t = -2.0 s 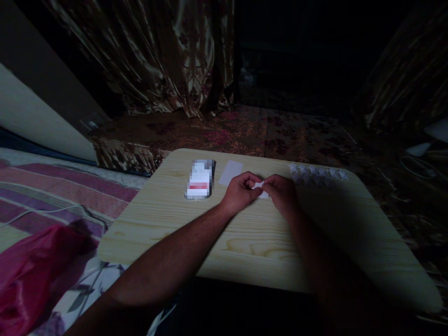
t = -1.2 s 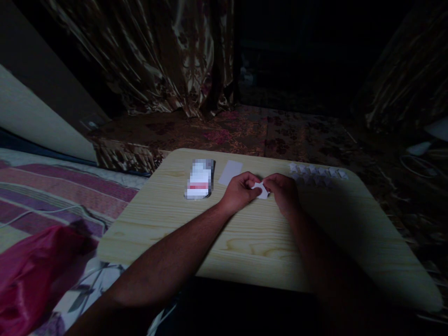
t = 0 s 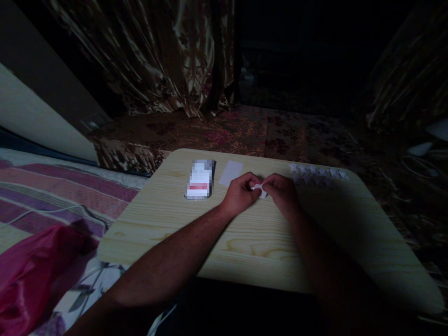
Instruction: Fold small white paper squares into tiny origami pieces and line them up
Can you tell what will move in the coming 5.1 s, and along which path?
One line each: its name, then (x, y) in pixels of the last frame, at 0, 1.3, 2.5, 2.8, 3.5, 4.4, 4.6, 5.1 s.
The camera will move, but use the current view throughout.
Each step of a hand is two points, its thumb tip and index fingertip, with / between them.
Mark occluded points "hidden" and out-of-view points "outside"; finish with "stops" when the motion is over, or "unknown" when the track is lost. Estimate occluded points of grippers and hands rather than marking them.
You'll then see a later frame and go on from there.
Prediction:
left hand: (262, 191)/(260, 186) (262, 186)/(256, 181) (259, 186)/(258, 184) (258, 185)/(258, 185) (257, 186)/(257, 182) (260, 184)/(256, 181) (260, 184)/(256, 181) (260, 184)/(255, 175)

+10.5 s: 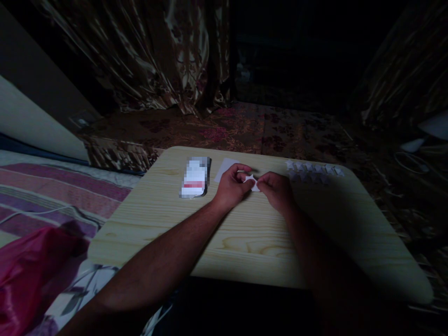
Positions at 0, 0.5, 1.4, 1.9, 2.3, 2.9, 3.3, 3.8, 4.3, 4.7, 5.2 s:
left hand: (256, 183)/(251, 171) (257, 185)/(252, 173) (258, 185)/(252, 178) (259, 186)/(253, 178) stops

